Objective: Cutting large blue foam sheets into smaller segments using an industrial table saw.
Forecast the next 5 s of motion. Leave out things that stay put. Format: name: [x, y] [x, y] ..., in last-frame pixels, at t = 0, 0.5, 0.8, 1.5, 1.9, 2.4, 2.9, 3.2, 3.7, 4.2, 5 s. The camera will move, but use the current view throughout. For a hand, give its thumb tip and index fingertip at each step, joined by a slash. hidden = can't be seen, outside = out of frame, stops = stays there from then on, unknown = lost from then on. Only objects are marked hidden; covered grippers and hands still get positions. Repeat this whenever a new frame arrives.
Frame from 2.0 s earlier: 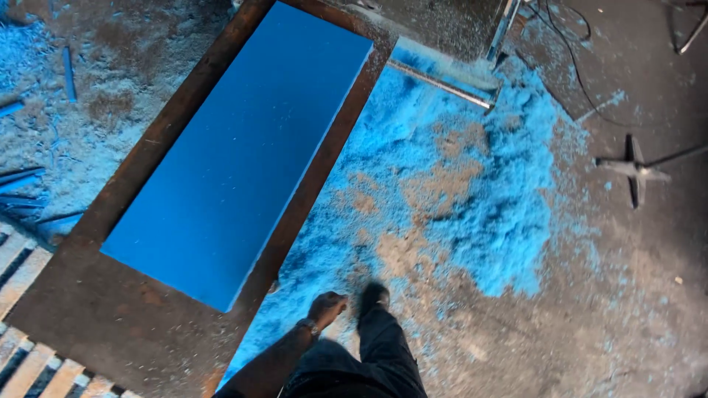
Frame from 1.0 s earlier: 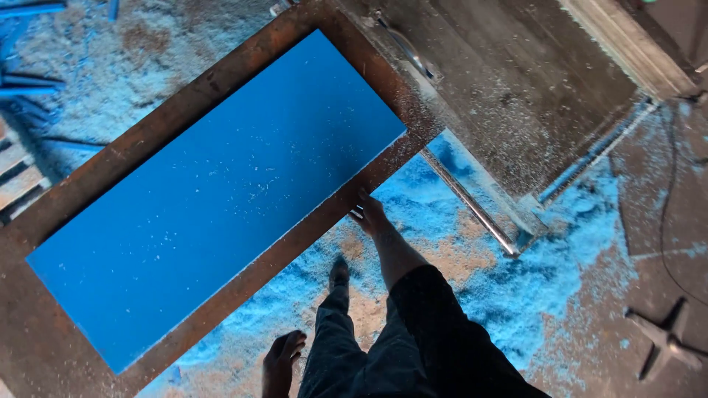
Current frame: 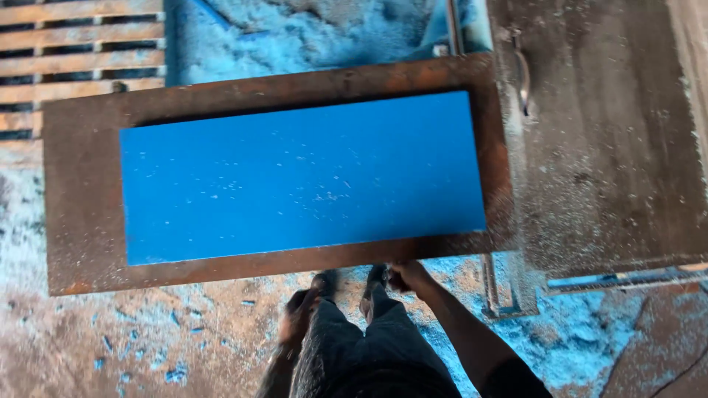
blue foam sheet: [304, 179] [304, 179] [304, 179] [345, 264] [433, 266] [475, 263] [502, 235] [498, 247] [511, 255] [498, 239] [503, 230]
rusty metal sliding saw table: [282, 180] [309, 277] stops
left hand: [312, 293]/[317, 292] [241, 205]/[261, 181] [241, 206]/[224, 207] [202, 268]/[186, 280] [259, 264]/[247, 273] [302, 286]/[277, 288] [413, 320]/[396, 302] [369, 306]/[355, 300] [311, 282]/[288, 285] [317, 261]/[295, 268] [318, 244]/[297, 243]
right hand: [392, 253]/[390, 268] [285, 197]/[287, 185] [300, 220]/[288, 245] [449, 319]/[457, 335] [518, 321]/[509, 343] [564, 318]/[566, 336] [626, 154]/[613, 162] [677, 284]/[672, 317] [625, 325]/[609, 352] [616, 304]/[604, 324] [627, 290]/[608, 312]

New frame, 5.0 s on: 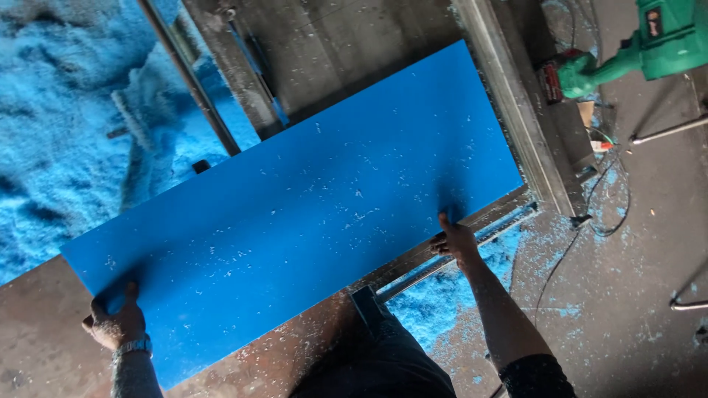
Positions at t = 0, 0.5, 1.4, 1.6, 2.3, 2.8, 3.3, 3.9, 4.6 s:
blue foam sheet: [301, 216] [304, 210] [308, 164] [308, 159] [278, 159] [299, 146] [298, 139] [292, 135] [284, 125]
rusty metal sliding saw table: [149, 326] [149, 326] [149, 326] [149, 326] [149, 326] [149, 326] [102, 302] [111, 296] [109, 281]
left hand: [133, 287]/[106, 296] [137, 279]/[103, 289] [267, 281]/[225, 247] [271, 275]/[236, 244] [257, 263]/[218, 229] [260, 259]/[220, 226] [262, 255]/[220, 225] [259, 254]/[218, 221] [253, 246]/[212, 214]
right hand: [442, 216]/[436, 237] [443, 215]/[438, 233] [409, 211]/[413, 164] [408, 194]/[406, 151] [393, 191]/[397, 141] [399, 190]/[404, 142] [397, 181]/[400, 135] [393, 176]/[395, 130] [387, 165]/[389, 118]

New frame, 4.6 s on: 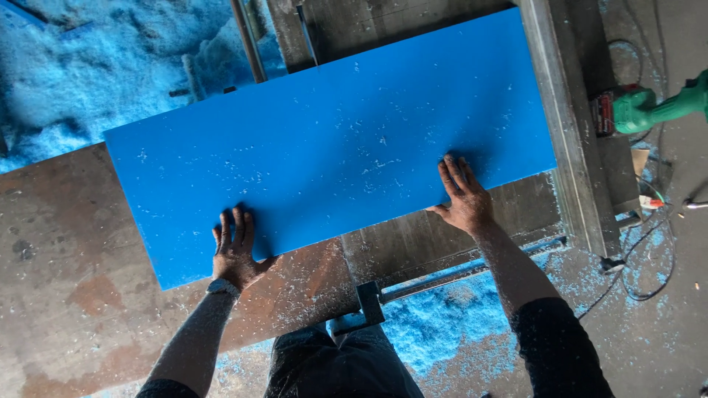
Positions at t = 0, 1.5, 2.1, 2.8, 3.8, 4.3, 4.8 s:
blue foam sheet: [337, 147] [320, 106] [300, 89] [297, 48] [159, 13] [173, 5] outside
rusty metal sliding saw table: [138, 249] [112, 217] [160, 181] [107, 120] [45, 57] [140, 5] [140, 5]
left hand: [278, 254]/[249, 214] [260, 221]/[225, 179] [251, 201]/[214, 154] [237, 156]/[197, 109] [198, 100]/[162, 50] [213, 91]/[182, 40] [205, 32]/[205, 24]
right hand: [428, 208]/[442, 165] [414, 170]/[426, 122] [407, 147]/[417, 95] [389, 101]/[399, 44] [435, 10]/outside unknown

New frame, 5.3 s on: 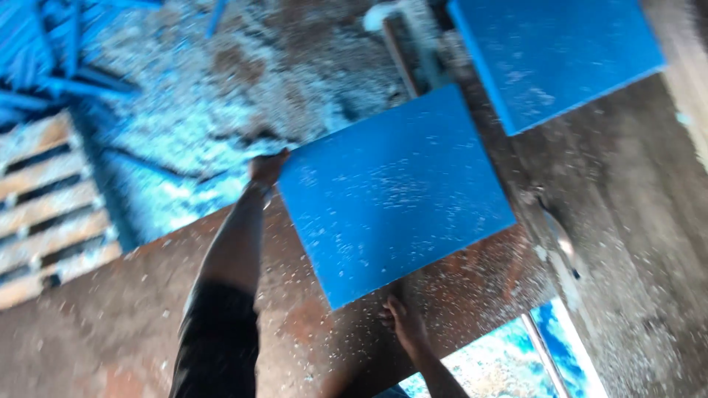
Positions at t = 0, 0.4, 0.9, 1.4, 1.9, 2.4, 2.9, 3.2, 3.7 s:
blue foam sheet: [395, 193] [371, 236] [382, 304] [564, 389] [614, 395] [667, 375] [703, 324] outside [700, 328]
left hand: [288, 150]/[287, 154] [247, 266]/[256, 267] [297, 309]/[303, 304] [501, 391]/[472, 364] [564, 384]/[534, 375] [560, 359]/[543, 354] [354, 344]/[350, 351] [353, 363]/[351, 367] [385, 328]/[380, 329]
right hand: [394, 300]/[388, 305] [425, 306]/[416, 308] [449, 396]/[467, 386] outside outside outside outside/[665, 377] [677, 394]/[659, 368] [638, 391]/[615, 395]

